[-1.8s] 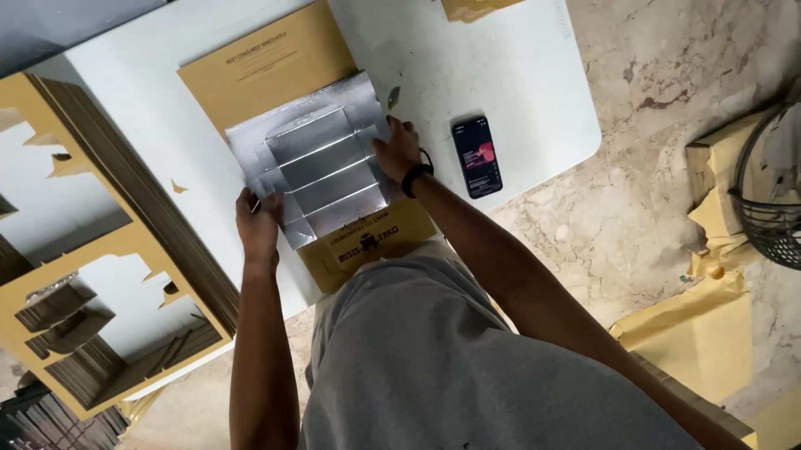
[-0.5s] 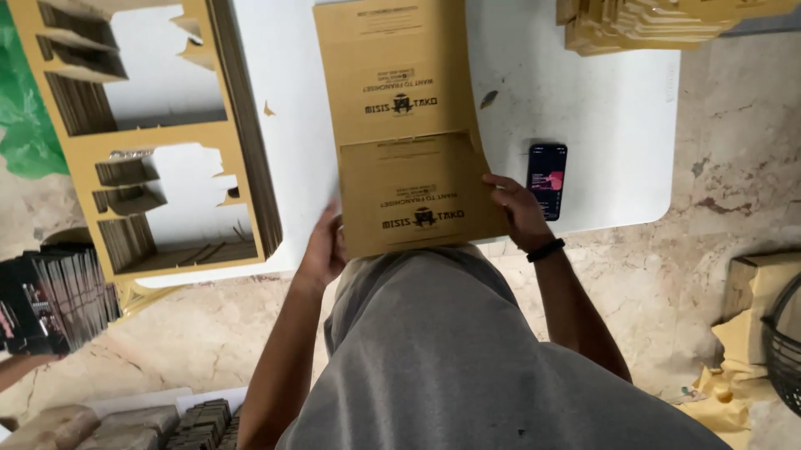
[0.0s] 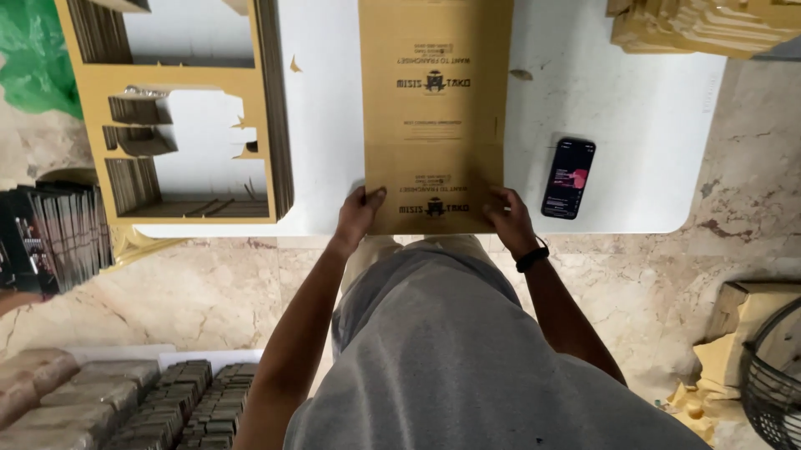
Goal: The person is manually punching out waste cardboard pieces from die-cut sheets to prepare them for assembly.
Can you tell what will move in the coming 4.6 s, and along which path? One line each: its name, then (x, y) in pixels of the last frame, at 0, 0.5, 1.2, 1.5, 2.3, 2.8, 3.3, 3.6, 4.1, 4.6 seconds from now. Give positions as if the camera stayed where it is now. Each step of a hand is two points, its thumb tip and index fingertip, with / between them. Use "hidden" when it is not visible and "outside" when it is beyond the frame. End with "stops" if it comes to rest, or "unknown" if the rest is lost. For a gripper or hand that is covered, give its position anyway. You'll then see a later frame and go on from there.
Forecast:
bunch of brown die-cut cardboard sheets: (434, 132) (432, 118) (429, 114) (429, 111) (434, 117) (432, 121) (434, 115) (429, 122) (429, 127) (433, 109)
left hand: (391, 187)/(376, 188) (383, 181)/(376, 191) (387, 185)/(379, 192) (383, 161)/(375, 181) (381, 175)/(367, 190) (385, 190)/(377, 205) (393, 186)/(372, 191) (378, 185)/(369, 192) (403, 183)/(384, 190) (380, 174)/(365, 171)
right hand: (483, 206)/(493, 189) (405, 165)/(412, 176) (367, 153)/(385, 174) (377, 172)/(396, 194) (383, 182)/(402, 196) (399, 194)/(408, 202) (382, 181)/(405, 198) (396, 211)/(410, 210) (398, 194)/(402, 204) (391, 171)/(402, 191)

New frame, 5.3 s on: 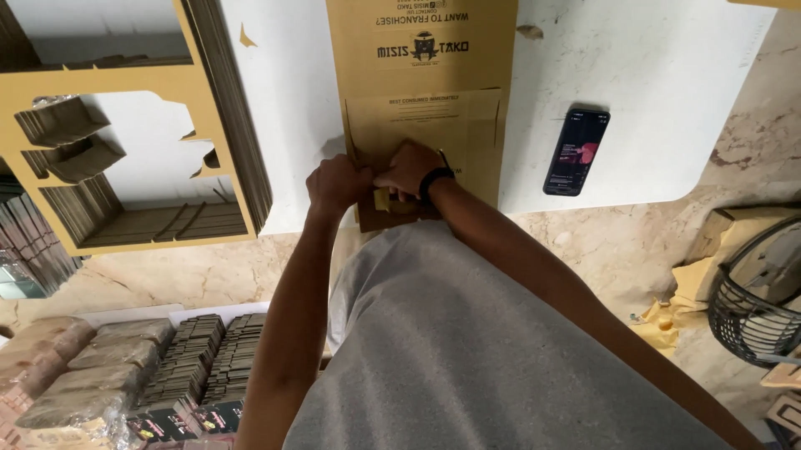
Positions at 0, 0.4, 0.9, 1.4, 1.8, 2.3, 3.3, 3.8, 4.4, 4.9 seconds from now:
left hand: (368, 172)/(353, 183) (376, 171)/(364, 183) (372, 169)/(359, 174) (381, 177)/(364, 175) (348, 150)/(348, 162) (383, 204)/(354, 191) (492, 149)/(453, 94) (492, 148)/(449, 88) (483, 163)/(454, 105) (475, 162)/(454, 105)
right hand: (373, 183)/(391, 193) (388, 168)/(395, 181) (376, 178)/(386, 187) (385, 177)/(390, 187) (382, 180)/(392, 189) (431, 176)/(434, 187) (490, 170)/(497, 188) (489, 170)/(492, 175) (486, 167)/(497, 174) (478, 164)/(487, 179)

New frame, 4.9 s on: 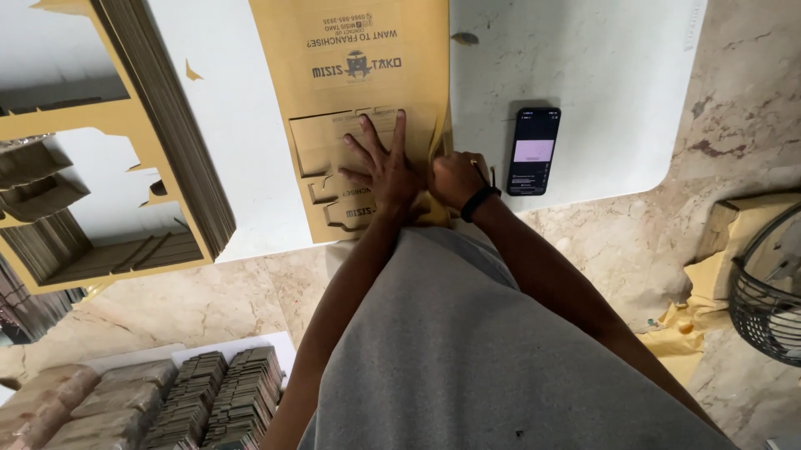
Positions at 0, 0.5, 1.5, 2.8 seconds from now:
bunch of brown die-cut cardboard sheets: (363, 109) (358, 107) (363, 105) (366, 82)
bunch of brown printed box blanks: hidden hidden (369, 164) (385, 157)
left hand: (429, 168)/(397, 114) (419, 167)/(397, 110) (417, 198)/(409, 125) (398, 226)/(386, 208)
right hand: (432, 169)/(444, 184) (427, 162)/(445, 177) (448, 155)/(455, 158) (455, 132)/(443, 143)

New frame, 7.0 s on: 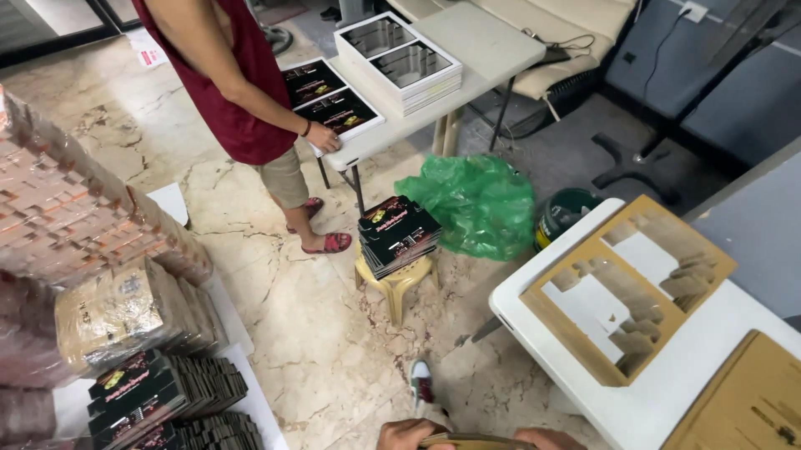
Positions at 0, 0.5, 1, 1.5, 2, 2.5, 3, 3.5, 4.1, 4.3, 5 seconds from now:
bunch of brown die-cut cardboard sheets: (751, 406) (751, 406) (751, 406) (751, 406) (751, 406) (751, 406) (751, 406) (706, 431) (702, 423) (719, 423) outside
bunch of brown printed box blanks: (473, 441) (413, 336) (359, 242) (471, 410) outside outside outside outside outside stops

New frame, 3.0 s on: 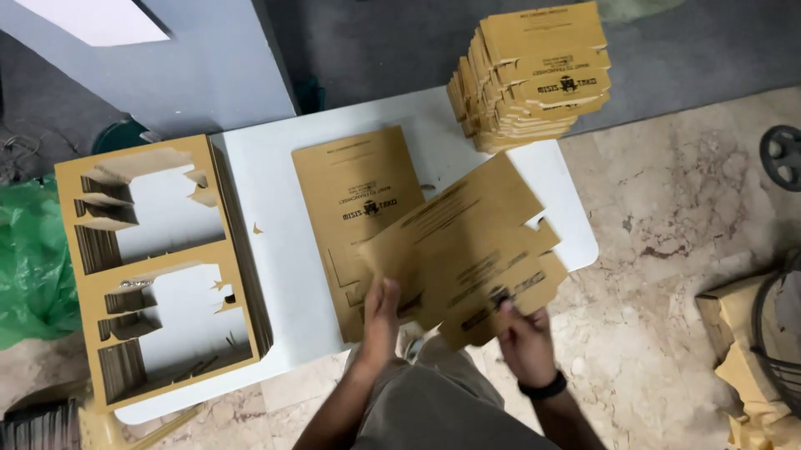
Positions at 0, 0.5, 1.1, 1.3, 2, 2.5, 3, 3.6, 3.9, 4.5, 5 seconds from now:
bunch of brown die-cut cardboard sheets: (363, 206) (369, 232) (365, 226) (366, 222) (407, 198) (469, 210) (367, 213) (363, 225) stops
bunch of brown printed box blanks: (466, 252) outside (566, 64) (566, 64) (566, 64) (566, 64) (566, 64) hidden hidden hidden hidden
left hand: (386, 279)/(388, 271) (410, 332)/(400, 299) (406, 318)/(400, 300) (408, 315)/(403, 301) (452, 156)/(446, 144) (412, 195)/(451, 107) (323, 136)/(325, 135) (289, 263)/(295, 257) (318, 290)/(308, 279) (321, 274)/(315, 280) (327, 243)/(315, 258)
right hand: (506, 301)/(513, 275) (603, 65)/(595, 63) (590, 105)/(580, 126) (578, 184)/(577, 189) (440, 286)/(446, 257) (452, 293)/(454, 281) (401, 266)/(404, 263) (387, 271)/(403, 270) (391, 275)/(416, 267) (360, 274)/(367, 284) (330, 243)/(341, 264)

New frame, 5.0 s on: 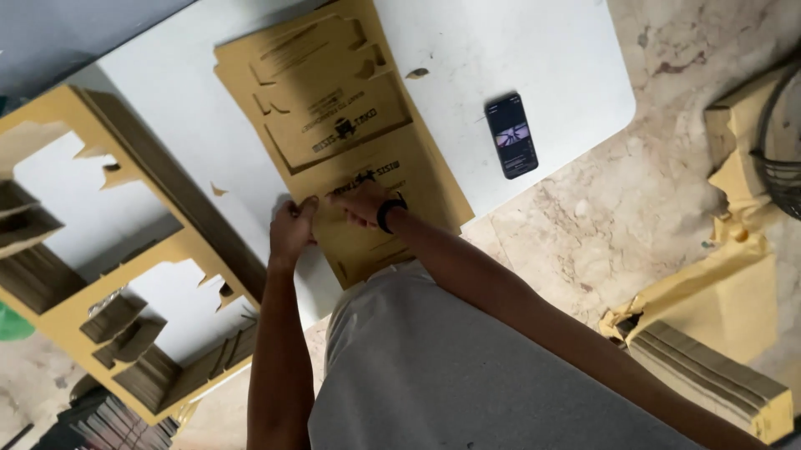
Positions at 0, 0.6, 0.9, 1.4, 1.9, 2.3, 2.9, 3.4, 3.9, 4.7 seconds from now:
left hand: (322, 198)/(313, 213) (330, 214)/(320, 232) (313, 185)/(305, 207) (329, 202)/(317, 223) (315, 208)/(304, 218) (324, 227)/(315, 232) (330, 234)/(322, 239) (348, 239)/(330, 240) (354, 264)/(340, 266) (348, 253)/(329, 255)
right hand: (326, 197)/(349, 219) (329, 200)/(345, 214) (321, 190)/(343, 211) (332, 194)/(352, 217) (325, 191)/(344, 212) (325, 220)/(353, 227) (332, 218)/(356, 227) (361, 240)/(374, 246) (356, 237)/(374, 250) (363, 244)/(379, 247)

